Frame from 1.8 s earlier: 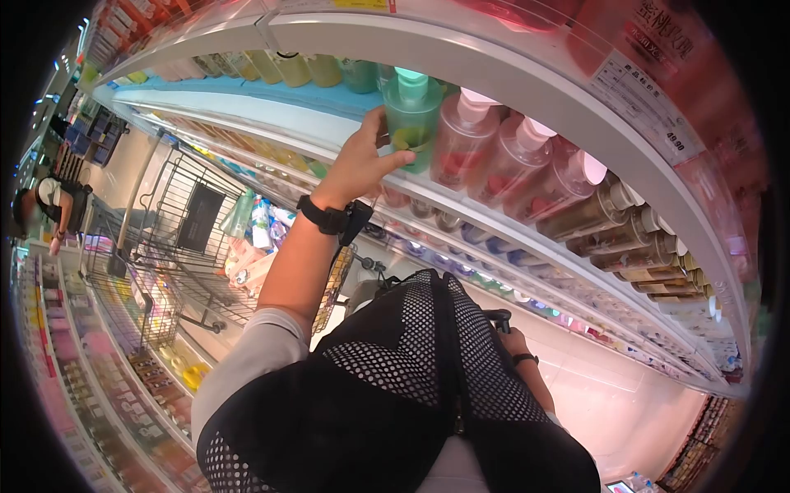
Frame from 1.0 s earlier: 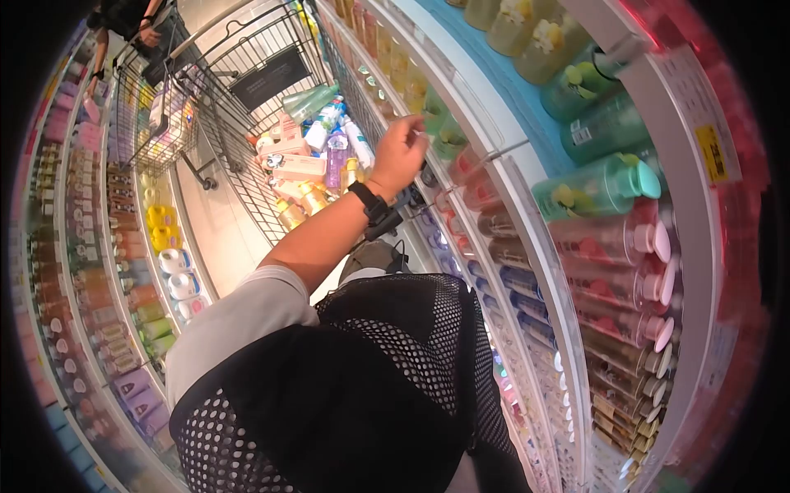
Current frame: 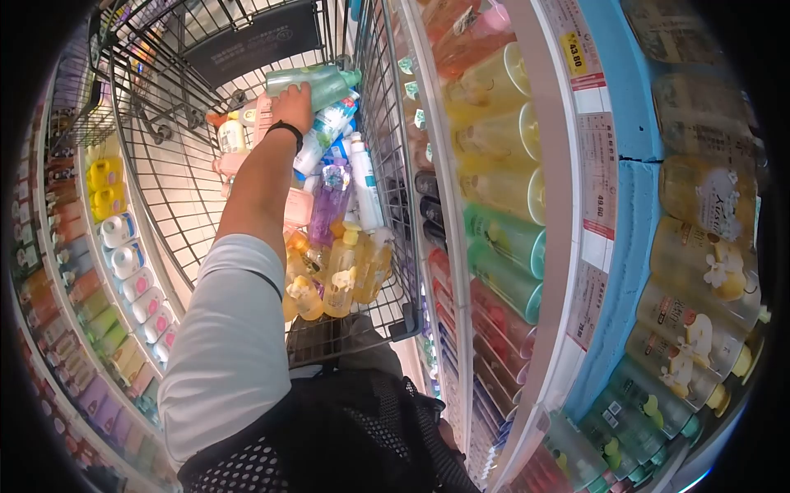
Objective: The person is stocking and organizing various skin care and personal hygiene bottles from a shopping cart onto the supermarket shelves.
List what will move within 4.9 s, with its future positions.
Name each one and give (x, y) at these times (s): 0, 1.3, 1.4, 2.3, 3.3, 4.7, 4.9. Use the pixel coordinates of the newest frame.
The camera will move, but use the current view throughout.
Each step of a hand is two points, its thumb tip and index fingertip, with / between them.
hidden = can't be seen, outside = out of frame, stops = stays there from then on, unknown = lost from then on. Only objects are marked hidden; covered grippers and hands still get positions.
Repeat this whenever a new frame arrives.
green pump bottle: (314, 85) outside outside (597, 443) (592, 430) stops
green pump bottle: hidden hidden (321, 188) (321, 188) (321, 188) (317, 62) (304, 67)
left hand: (308, 107)/(304, 86) outside outside (578, 472)/(617, 442) (560, 464)/(606, 441) (300, 67)/(302, 53) (297, 83)/(289, 64)
right hand: (427, 417)/(428, 422) (415, 430)/(416, 429) (412, 431)/(413, 430) (414, 433)/(413, 433) (417, 414)/(416, 415) (431, 402)/(433, 405) (431, 399)/(432, 404)

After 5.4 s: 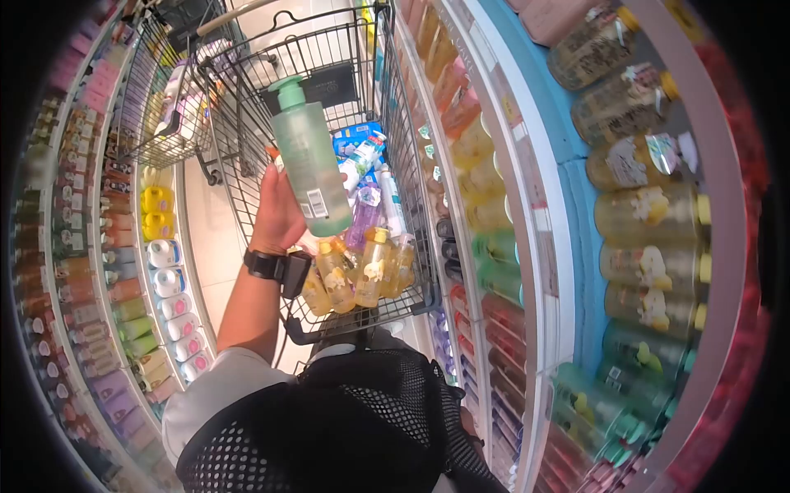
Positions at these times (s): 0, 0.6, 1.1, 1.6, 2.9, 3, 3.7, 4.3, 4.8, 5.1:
green pump bottle: (310, 160) (487, 405) (551, 462) (603, 452) (613, 395) (613, 391) (609, 361) (609, 361) (607, 371) (607, 371)
black handheld scanner: hidden (453, 421) (439, 433) stops
left hand: (289, 159)/(327, 152) (461, 398)/(515, 326) (556, 455)/(581, 408) (587, 446)/(628, 405) (603, 395)/(638, 353) (595, 397)/(632, 351) (578, 373)/(612, 328) (579, 375)/(609, 330) (558, 382)/(592, 356) (539, 377)/(570, 365)
right hand: (449, 404)/(449, 409) (443, 429)/(445, 430) (430, 441)/(431, 441) (432, 440)/(433, 441) (435, 443)/(434, 444) (435, 442)/(435, 442) (434, 436)/(433, 437) (429, 434)/(427, 435) (431, 434)/(431, 434) (434, 439)/(431, 441)

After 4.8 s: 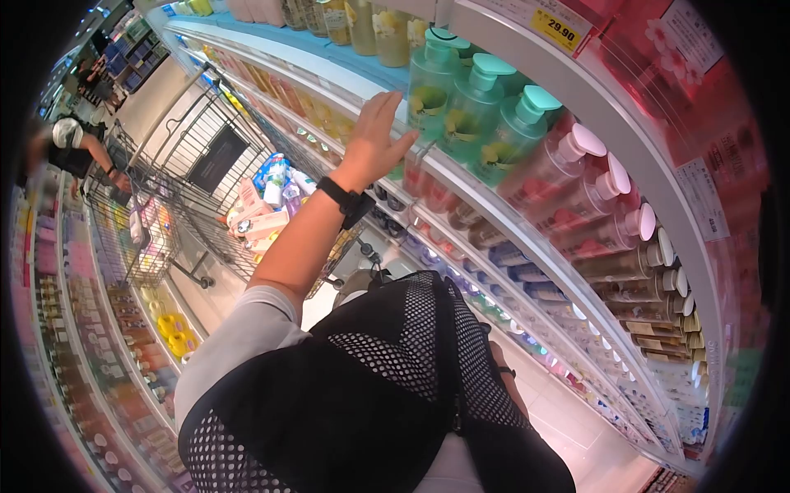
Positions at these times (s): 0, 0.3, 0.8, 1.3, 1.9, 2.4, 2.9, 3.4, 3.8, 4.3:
metal shopping cart: (247, 201) (247, 201) (247, 201) (247, 201) (236, 205) (223, 196) (208, 183) (201, 173) (205, 169) (216, 174)
black handheld scanner: (484, 331) (483, 332) (479, 331) hidden hidden hidden hidden (415, 269) (426, 277) (443, 299)
left hand: (414, 133)/(399, 91) (410, 151)/(404, 115) (412, 154)/(405, 116) (380, 193)/(369, 157) (313, 260)/(314, 254) (299, 249)/(301, 241) (283, 232)/(285, 225) (279, 220)/(277, 217) (277, 217)/(275, 212) (282, 213)/(275, 219)
right hand: (476, 343)/(481, 346) (478, 341)/(481, 347) (472, 343)/(476, 347) (476, 336)/(484, 339) (464, 303)/(472, 309) (453, 294)/(461, 296) (439, 288)/(445, 293) (415, 281)/(423, 279) (425, 290)/(433, 290) (439, 314)/(447, 316)

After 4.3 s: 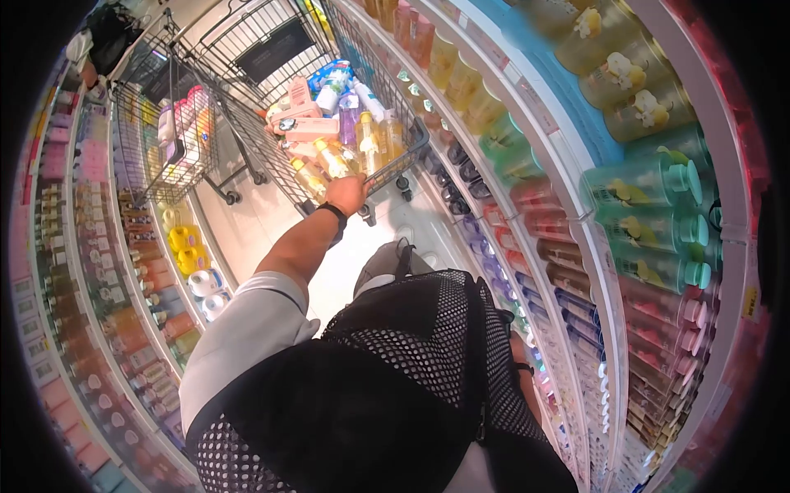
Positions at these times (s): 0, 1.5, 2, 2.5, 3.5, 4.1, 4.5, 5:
yellow pump bottle: (333, 161) (333, 161) (342, 169) (335, 153) outside (612, 102) (613, 122) (619, 129)
metal shopping cart: (306, 111) (283, 80) (301, 76) stops
black handheld scanner: (505, 318) (496, 234) (486, 247) (483, 254) (500, 272) (492, 301) stops
left hand: (373, 177)/(361, 180) (355, 153)/(343, 155) (337, 138)/(325, 150) (330, 129)/(319, 130) (507, 1)/outside (622, 138)/(643, 84) (632, 145)/(640, 93) (633, 151)/(642, 95)
right hand: (497, 331)/(501, 334) (488, 250)/(493, 253) (478, 260)/(484, 268) (475, 266)/(478, 272) (495, 284)/(499, 289) (484, 310)/(485, 315) stops

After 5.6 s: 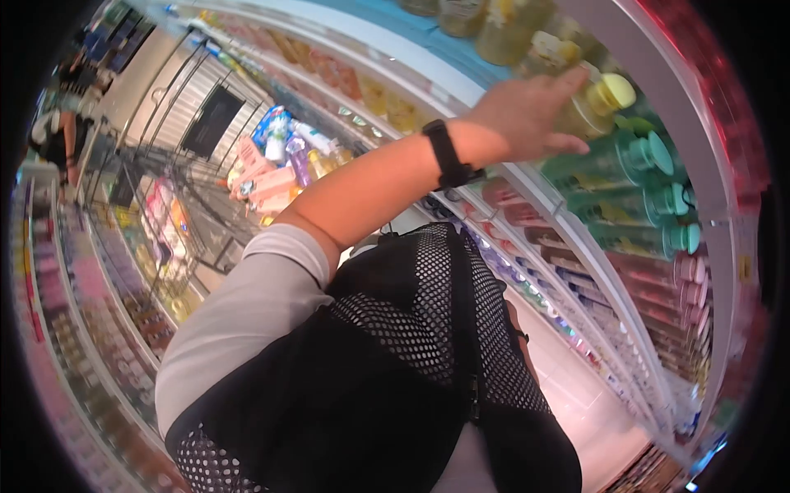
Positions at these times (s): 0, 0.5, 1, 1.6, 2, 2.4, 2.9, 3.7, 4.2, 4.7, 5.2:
yellow pump bottle: (303, 171) (303, 171) (324, 180) (313, 180) (296, 96) (465, 59) (526, 69) (524, 77) (531, 80) stops
yellow pump bottle: (251, 208) (251, 208) (251, 208) (251, 208) (251, 208) (251, 208) (251, 208) (251, 208) (251, 208) (251, 208) (270, 226)
black handheld scanner: hidden hidden (493, 272) (489, 286) (491, 274) (497, 281) (494, 294) (495, 291) hidden hidden hidden
left hand: (582, 149)/(576, 70) (337, 137)/(328, 130) (330, 171)/(324, 180) (315, 172)/(308, 171) (313, 112)/(281, 87) (469, 107)/(454, 46) (529, 106)/(506, 48) (519, 117)/(511, 64) (487, 117)/(469, 59) (282, 193)/(268, 190) (276, 214)/(270, 216)
right hand: (492, 300)/(497, 301) (496, 288)/(502, 292) (487, 288)/(490, 292) (487, 300)/(493, 303) (491, 289)/(497, 291) (494, 295)/(499, 298) (490, 309)/(494, 311) (492, 305)/(496, 307) (490, 298)/(494, 302) (494, 284)/(501, 287) (483, 271)/(490, 274)

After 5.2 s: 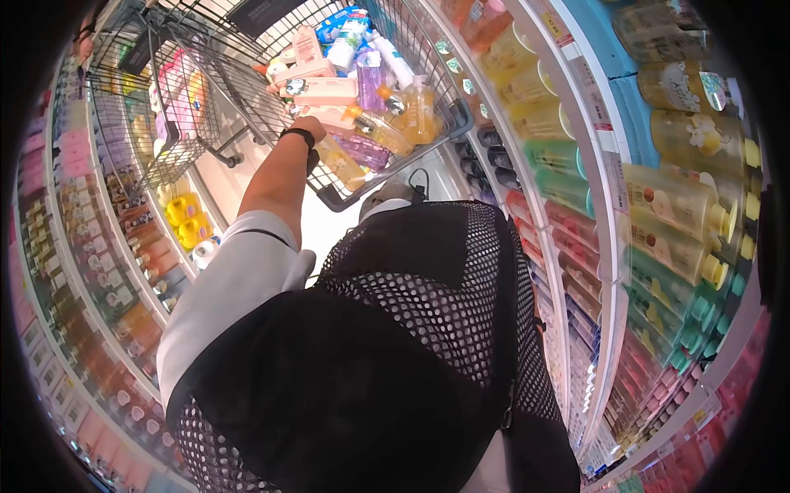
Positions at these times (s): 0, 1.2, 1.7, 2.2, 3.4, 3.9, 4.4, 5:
yellow pump bottle: (338, 161) (347, 154) (357, 142) (702, 154) (692, 166) (677, 144) stops
black handheld scanner: hidden (522, 266) (516, 262) (519, 263) (518, 290) (514, 285) (519, 269) (524, 250)
left hand: (322, 129)/(312, 128) (357, 128)/(333, 111) (356, 119)/(340, 95) unknown
right hand: (512, 273)/(514, 276) (512, 278)/(515, 280) (513, 277)/(516, 280) (515, 279)/(518, 280) (510, 299)/(510, 302) (508, 295)/(508, 298) (504, 290)/(506, 292) (513, 264)/(515, 268)

